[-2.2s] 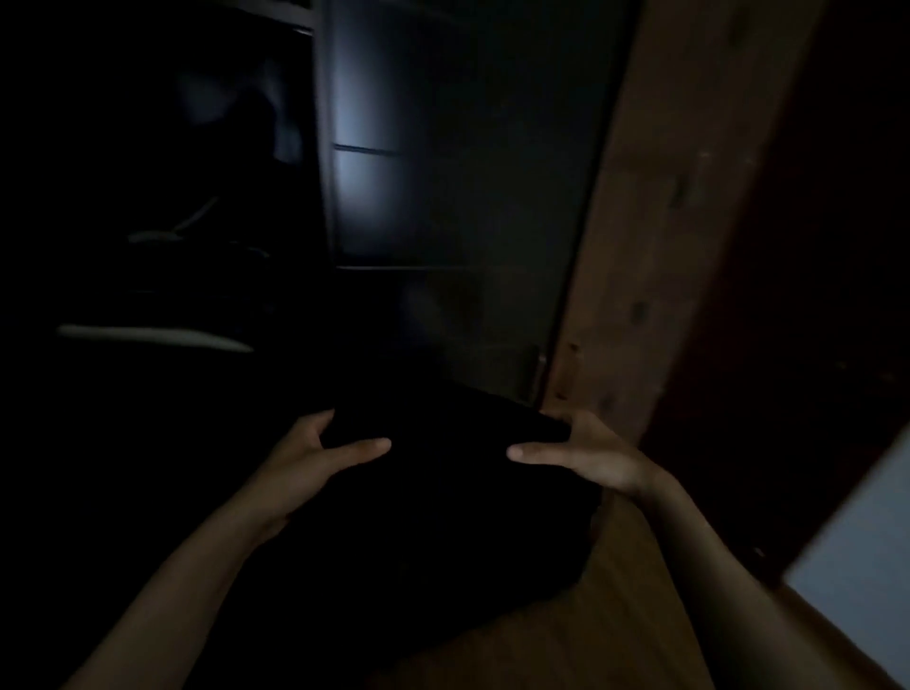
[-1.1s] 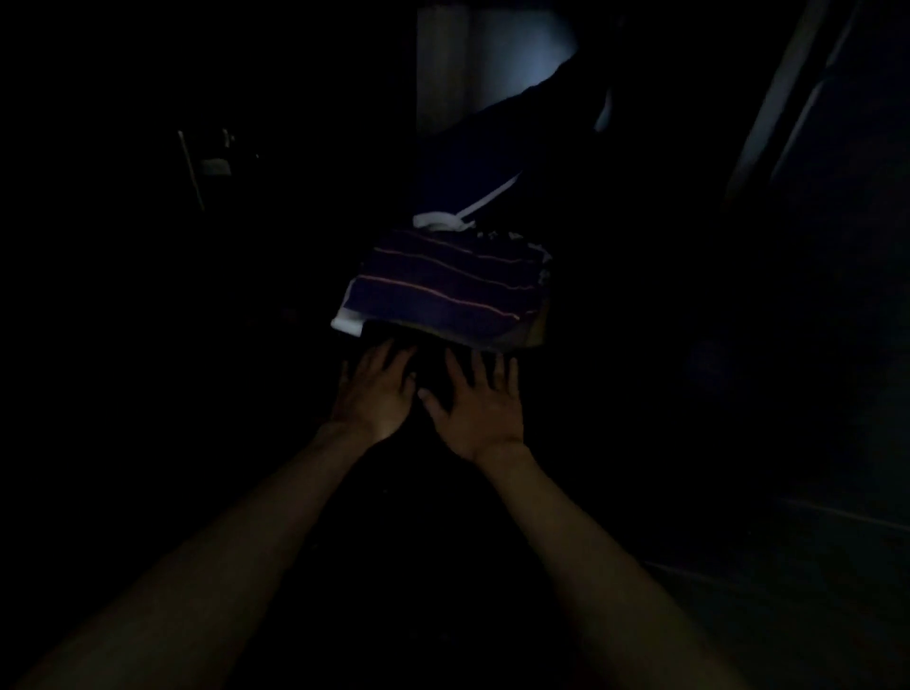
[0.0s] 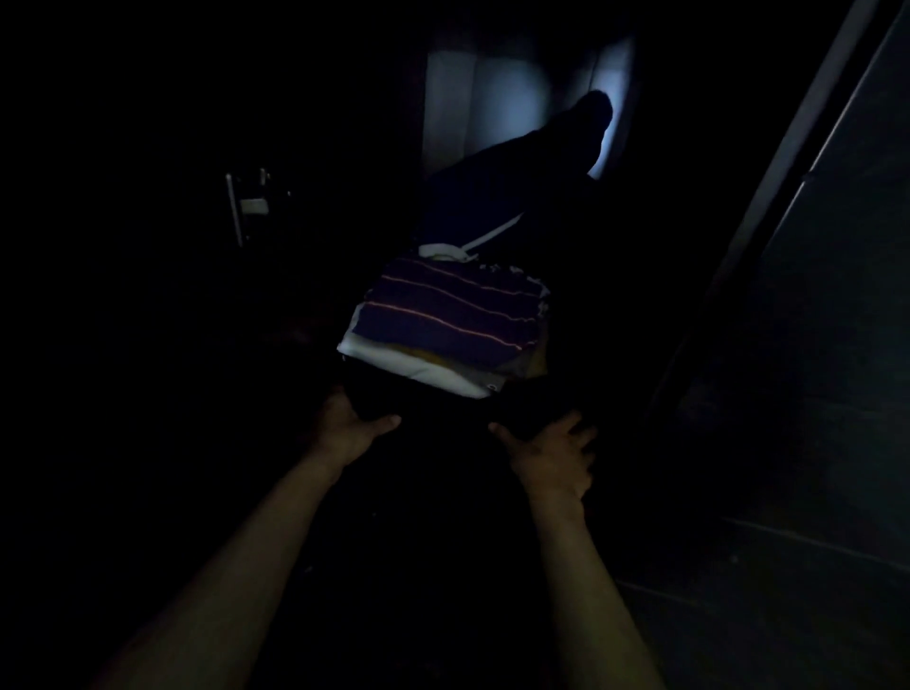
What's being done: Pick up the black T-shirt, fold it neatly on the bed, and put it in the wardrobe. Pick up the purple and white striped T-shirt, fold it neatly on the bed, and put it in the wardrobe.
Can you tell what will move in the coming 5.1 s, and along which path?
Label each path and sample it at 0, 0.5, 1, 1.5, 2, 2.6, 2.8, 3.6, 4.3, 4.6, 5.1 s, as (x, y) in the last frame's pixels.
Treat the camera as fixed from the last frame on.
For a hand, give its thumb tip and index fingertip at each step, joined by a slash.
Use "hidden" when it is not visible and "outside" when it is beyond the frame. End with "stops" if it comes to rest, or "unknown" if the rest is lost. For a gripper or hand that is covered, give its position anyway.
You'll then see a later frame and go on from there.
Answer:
black T-shirt: (448, 434) (442, 429) (458, 313) (455, 292) (488, 313) hidden hidden hidden hidden hidden hidden
left hand: (402, 422)/(366, 386) (402, 418)/(368, 367) (473, 268)/(455, 205) (417, 260)/(389, 242) (469, 318)/(462, 292) unknown
right hand: (489, 425)/(578, 411) (458, 467)/(541, 432) (490, 370)/(466, 390) (512, 283)/(534, 274) (487, 351)/(523, 346) unknown

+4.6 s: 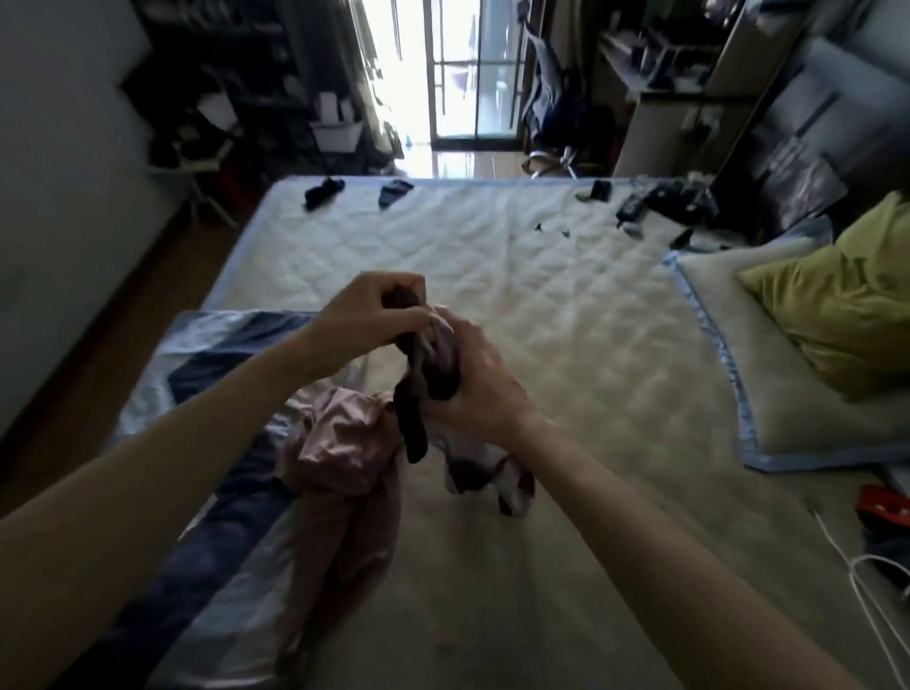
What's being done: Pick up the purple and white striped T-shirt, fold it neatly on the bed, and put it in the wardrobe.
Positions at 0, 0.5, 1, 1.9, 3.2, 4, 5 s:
purple and white striped T-shirt: (452, 413) (437, 476) (528, 378) (532, 379) (469, 441) (618, 480) (714, 471)
left hand: (426, 323)/(410, 324) (442, 178)/(437, 167) (480, 305)/(490, 277) (530, 206)/(530, 146) (516, 281)/(497, 240) (601, 371)/(560, 383) (641, 412)/(641, 343)
right hand: (417, 402)/(434, 315) (384, 317)/(407, 312) (483, 128)/(494, 191) (508, 159)/(592, 175) (518, 277)/(526, 275) (705, 249)/(713, 243) (730, 216)/(703, 252)

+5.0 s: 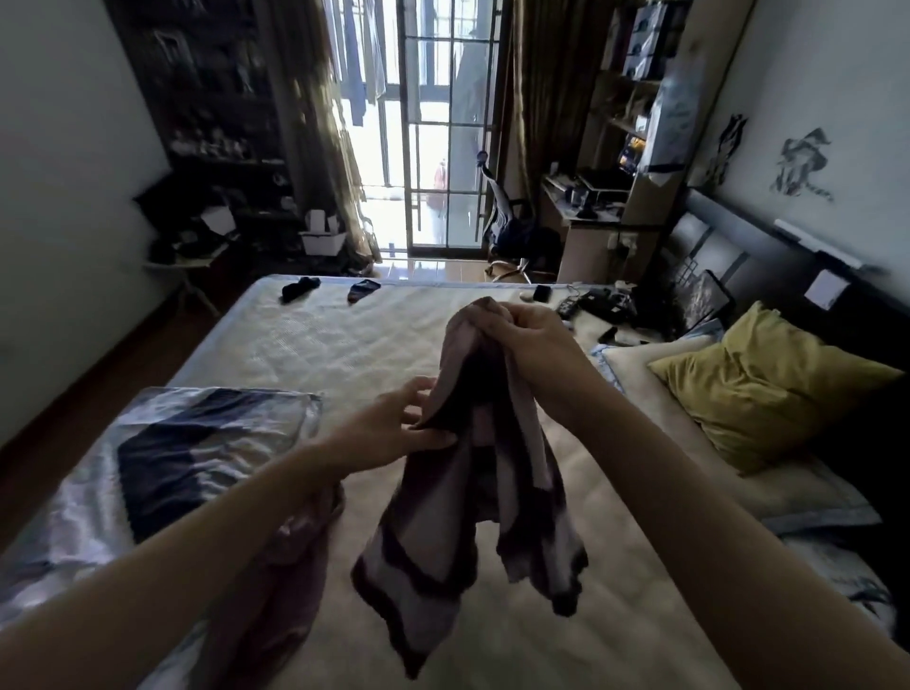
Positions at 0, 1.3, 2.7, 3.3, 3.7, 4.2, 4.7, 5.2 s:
purple and white striped T-shirt: (476, 477) (429, 617) (430, 651) (454, 566) (461, 571) (461, 577) (463, 565) (470, 585)
left hand: (451, 444)/(457, 396) (336, 471)/(361, 461) (372, 503)/(365, 503) (402, 473)/(396, 482) (414, 438)/(410, 428) (403, 456)/(397, 461) (461, 505)/(465, 491) (495, 528)/(493, 504)
right hand: (470, 312)/(464, 333) (632, 395)/(627, 437) (550, 502)/(553, 528) (489, 476)/(495, 487) (480, 435)/(490, 438) (499, 462)/(499, 470) (511, 491)/(518, 501) (553, 517)/(562, 522)

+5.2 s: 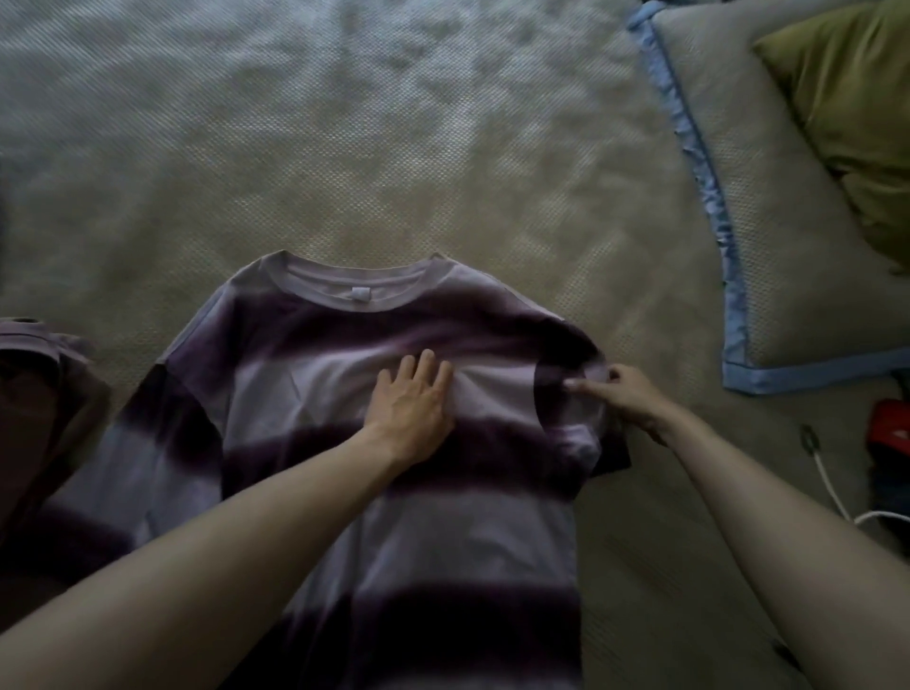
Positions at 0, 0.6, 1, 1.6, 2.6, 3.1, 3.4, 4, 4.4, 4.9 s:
purple and white striped T-shirt: (405, 526) (411, 527) (417, 529) (403, 523) (318, 595) (218, 563) (252, 566) (336, 538) (342, 547) (346, 561)
left hand: (449, 412)/(444, 360) (451, 417)/(444, 367) (449, 418)/(444, 368) (437, 434)/(443, 375) (66, 538)/(27, 567) outside outside outside outside outside
right hand: (564, 383)/(577, 388) (678, 385)/(685, 391) (681, 390)/(725, 407) (672, 475)/(672, 480) (109, 557)/(169, 545) (50, 592)/(92, 575) (200, 616)/(211, 624) outside outside outside

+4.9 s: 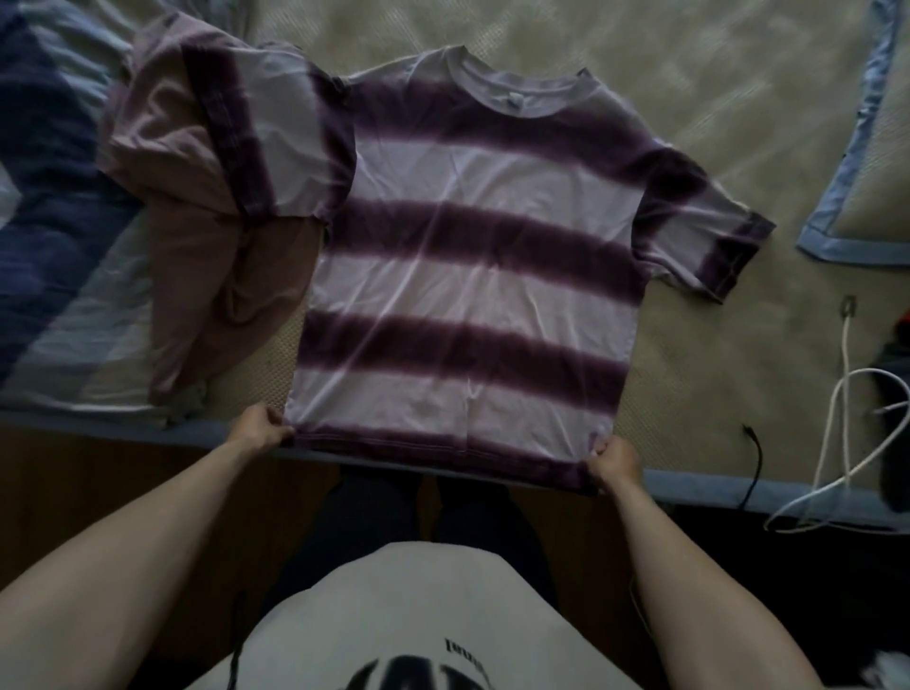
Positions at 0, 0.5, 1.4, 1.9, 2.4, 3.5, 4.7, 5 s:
purple and white striped T-shirt: (472, 282) (473, 290) (466, 299) (476, 271) (482, 282) (546, 287) (560, 301) (555, 305)
left hand: (295, 434)/(282, 429) (283, 448)/(280, 447) (278, 188)/(279, 209) (412, 210)/(433, 210) (416, 167)/(435, 94) (623, 159)/(603, 167) (571, 124)/(583, 87) (552, 103)/(552, 58)
right hand: (593, 462)/(593, 460) (610, 486)/(616, 483) (442, 251)/(457, 254) (401, 166)/(434, 177) (439, 190)/(461, 173) (641, 187)/(638, 187) (731, 252)/(745, 271) (724, 278)/(727, 284)

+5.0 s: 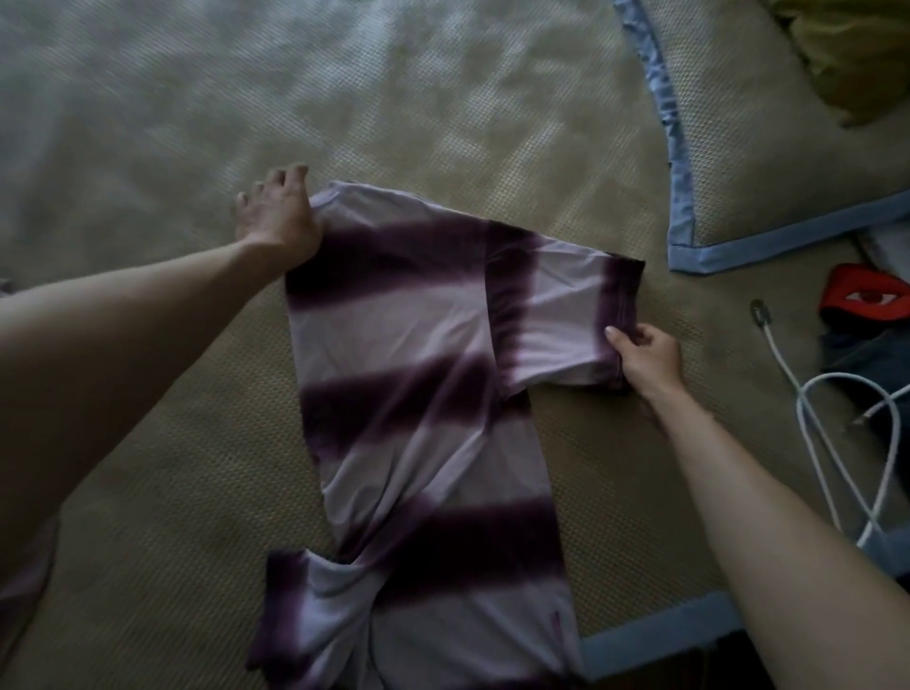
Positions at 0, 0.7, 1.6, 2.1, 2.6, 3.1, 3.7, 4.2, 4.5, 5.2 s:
purple and white striped T-shirt: (424, 441) (407, 471) (418, 491) (429, 471) (429, 468) (423, 472) (435, 453) (441, 437) (433, 433) (418, 434)
left hand: (318, 215)/(299, 169) (392, 598)/(369, 568) outside outside (373, 665)/(347, 664) (332, 627)/(313, 633) (461, 375)/(459, 362) (477, 320)/(471, 268) (477, 291)/(466, 249) (314, 233)/(278, 224)
right hand: (609, 332)/(616, 336) (436, 485)/(449, 508) (545, 667)/(541, 667) (579, 676)/(578, 671) outside (550, 596)/(573, 616) (605, 359)/(591, 388) (585, 320)/(571, 323) (580, 304)/(577, 300) (456, 260)/(495, 264)

